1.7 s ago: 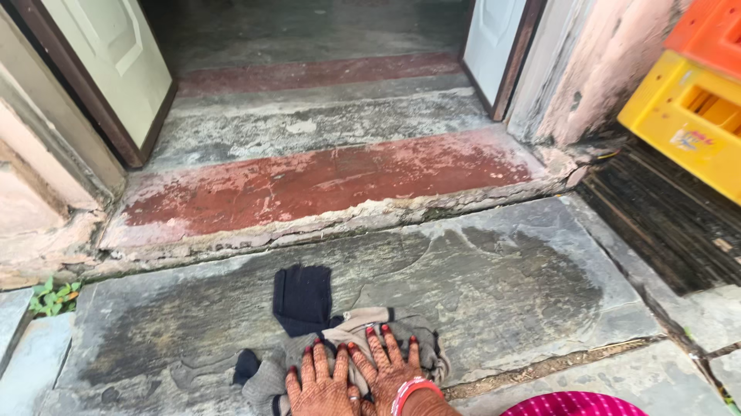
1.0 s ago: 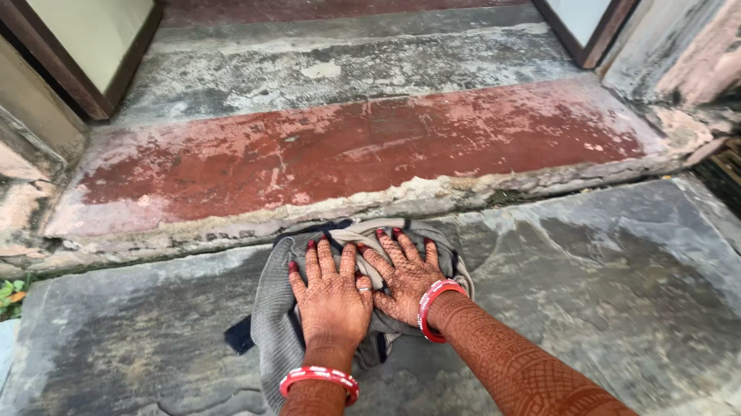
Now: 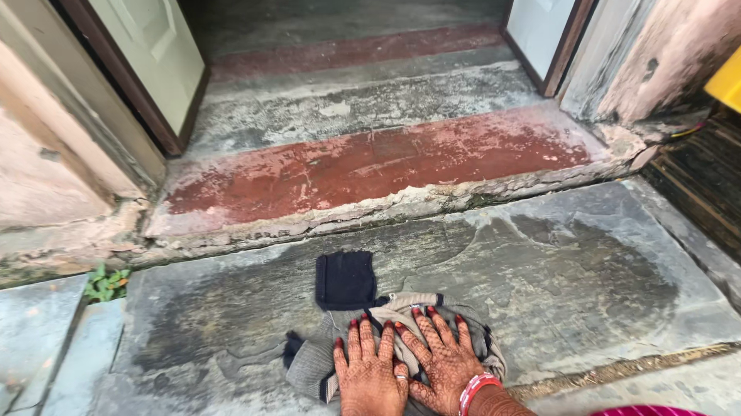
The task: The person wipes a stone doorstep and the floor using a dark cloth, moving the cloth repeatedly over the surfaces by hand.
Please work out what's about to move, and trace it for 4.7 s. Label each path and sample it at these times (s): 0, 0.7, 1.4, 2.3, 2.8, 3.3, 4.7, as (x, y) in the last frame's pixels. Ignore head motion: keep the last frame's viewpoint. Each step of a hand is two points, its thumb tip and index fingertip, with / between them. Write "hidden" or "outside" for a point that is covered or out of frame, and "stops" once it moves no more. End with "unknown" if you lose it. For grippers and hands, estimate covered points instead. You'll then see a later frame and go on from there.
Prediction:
grey and navy cloth: (380, 335) (374, 274) (387, 316) (370, 261) (387, 317) (400, 314) (379, 327)
left hand: (402, 366)/(387, 320) (395, 283)/(385, 251) (402, 350)/(390, 309) (384, 278)/(373, 247) (376, 320)/(370, 295) (364, 276)/(347, 247) (405, 346)/(385, 304)
right hand: (408, 387)/(402, 327) (389, 299)/(394, 255) (412, 379)/(406, 321) (383, 283)/(382, 246) (408, 316)/(407, 303) (424, 281)/(425, 253) (402, 352)/(399, 300)

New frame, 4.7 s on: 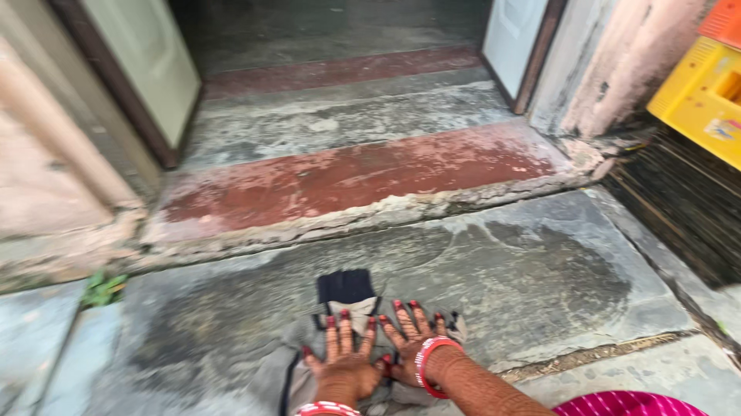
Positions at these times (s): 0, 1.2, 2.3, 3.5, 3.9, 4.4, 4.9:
grey and navy cloth: (365, 343) (366, 338) (343, 303) (351, 287) (362, 292) (372, 289) (381, 324)
left hand: (389, 360)/(370, 320) (403, 365)/(384, 325) (373, 298)/(364, 274) (379, 274)/(370, 251) (372, 303)/(370, 276) (338, 289)/(346, 244) (364, 330)/(359, 293)
right hand: (386, 366)/(384, 317) (402, 367)/(396, 316) (371, 303)/(373, 267) (382, 280)/(380, 248) (390, 302)/(385, 268) (419, 284)/(406, 259) (407, 328)/(401, 297)

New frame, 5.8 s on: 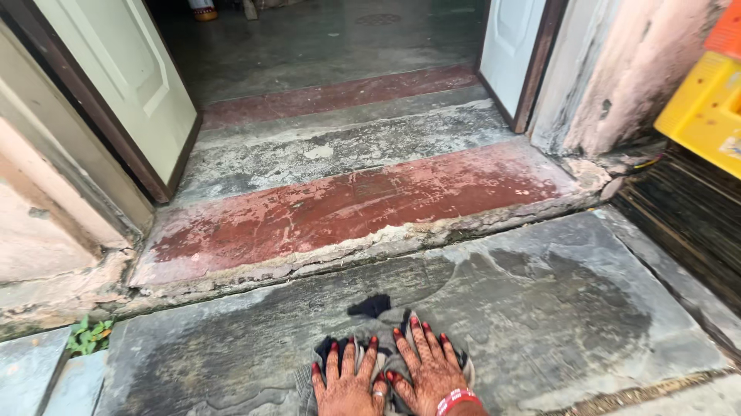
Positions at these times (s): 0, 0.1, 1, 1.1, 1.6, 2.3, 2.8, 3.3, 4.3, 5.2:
grey and navy cloth: (386, 358) (391, 362) (364, 313) (343, 320) (141, 377) (356, 343) (444, 334) (391, 381) (365, 338) (363, 353)
left hand: (383, 384)/(372, 340) (386, 393)/(375, 348) (359, 321)/(356, 287) (333, 328)/(333, 294) (131, 406)/(110, 365) (356, 357)/(334, 324) (461, 358)/(445, 317) outside/(383, 367) (389, 403)/(364, 324) (374, 411)/(363, 326)
right hand: (393, 377)/(399, 332) (396, 386)/(403, 339) (367, 323)/(380, 284) (345, 331)/(365, 291) outside/(155, 369) (398, 376)/(385, 345) (477, 374)/(479, 324) outside/(397, 358) (372, 380)/(377, 314) (373, 398)/(373, 318)

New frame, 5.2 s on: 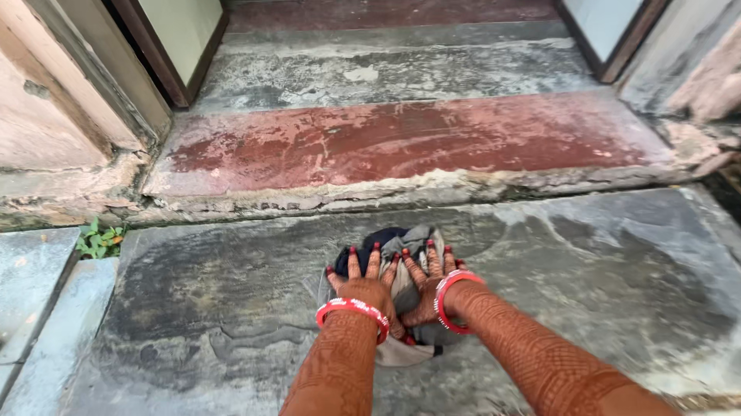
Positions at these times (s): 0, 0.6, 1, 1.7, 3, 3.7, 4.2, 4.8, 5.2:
grey and navy cloth: (394, 287) (387, 271) (409, 326) (404, 350) (416, 343) (405, 320) (399, 272) (446, 301) (398, 310)
left hand: (402, 343)/(395, 261) (403, 327)/(394, 248) outside/(393, 308) outside/(394, 309) outside/(403, 324) (419, 377)/(394, 289) (413, 316)/(391, 243) (461, 360)/(445, 294) (386, 345)/(361, 311)
right hand: (401, 331)/(407, 254) (396, 315)/(401, 249) (408, 386)/(416, 304) (400, 387)/(412, 304) (414, 389)/(430, 315) (400, 347)/(415, 282) (396, 296)/(412, 239) (468, 347)/(475, 296) (421, 370)/(423, 323)

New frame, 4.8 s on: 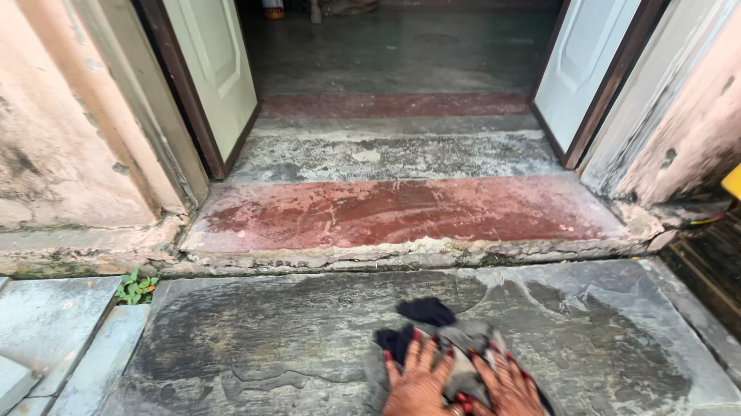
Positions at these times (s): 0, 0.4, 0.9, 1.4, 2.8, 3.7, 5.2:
grey and navy cloth: (446, 358) (402, 365) (402, 379) (418, 351) (411, 343) (392, 364) (382, 353)
left hand: (459, 414)/(444, 351) (390, 397)/(369, 365) (410, 411)/(377, 371) (374, 376)/(371, 340) (418, 355)/(412, 319) outside/(403, 367) outside/(405, 370)
right hand: (467, 406)/(473, 356) outside/(424, 380) outside/(424, 405) (429, 415)/(423, 376) (419, 356)/(425, 322) outside/(417, 361) (424, 415)/(411, 368)

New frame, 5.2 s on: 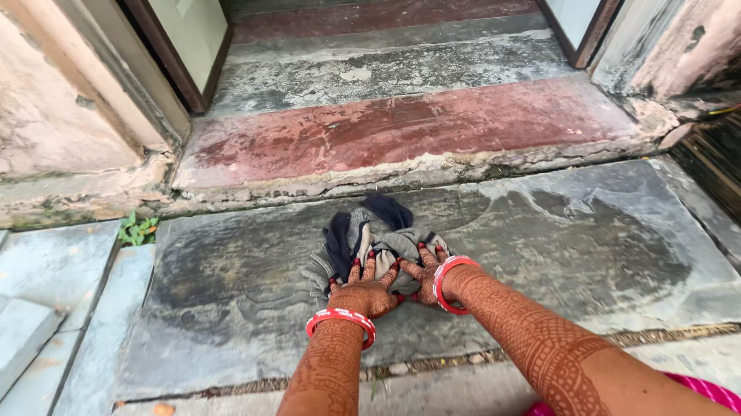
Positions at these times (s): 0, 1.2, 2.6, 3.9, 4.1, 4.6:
grey and navy cloth: (373, 248) (376, 224) (374, 211) (379, 234) (376, 233) (384, 229)
left hand: (403, 300)/(395, 262) (384, 261)/(391, 228) (375, 244)/(379, 220) (378, 261)/(366, 231) (374, 265)/(361, 236) (393, 260)/(380, 231)
right hand: (414, 298)/(401, 261) (419, 258)/(396, 227) (408, 252)/(391, 221) (408, 255)/(395, 227) (406, 258)/(393, 231) (411, 260)/(396, 229)

